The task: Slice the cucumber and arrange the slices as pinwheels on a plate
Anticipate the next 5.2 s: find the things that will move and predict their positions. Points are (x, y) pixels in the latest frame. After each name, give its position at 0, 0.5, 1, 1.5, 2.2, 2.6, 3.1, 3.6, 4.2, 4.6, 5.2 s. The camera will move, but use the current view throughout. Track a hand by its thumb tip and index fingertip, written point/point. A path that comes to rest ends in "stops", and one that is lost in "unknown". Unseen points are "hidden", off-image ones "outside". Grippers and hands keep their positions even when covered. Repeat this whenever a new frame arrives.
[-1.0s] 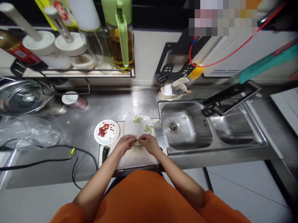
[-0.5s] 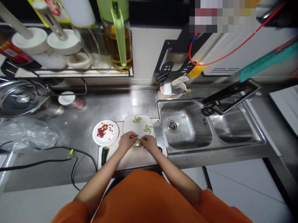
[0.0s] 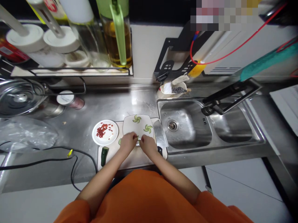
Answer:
thin cucumber slice: hidden hidden hidden hidden (121, 142) (121, 142) (130, 144) (136, 139) (134, 138) (136, 141) (138, 142)
left hand: (136, 137)/(137, 137) (136, 137)/(137, 138) (136, 138)/(137, 139) (134, 136)/(135, 137) (119, 144)/(119, 142) (119, 144)/(120, 142) (127, 144)/(127, 145) (134, 135)/(137, 138) (136, 139)/(133, 137) (136, 141)/(136, 140) (135, 142)/(137, 143)
right hand: (142, 139)/(142, 141) (141, 147)/(139, 145) (141, 147)/(140, 147) (141, 147)/(139, 146) (141, 148)/(140, 148) (141, 149)/(140, 148) (135, 142)/(132, 140) (138, 138)/(137, 139) (141, 136)/(139, 137) stops

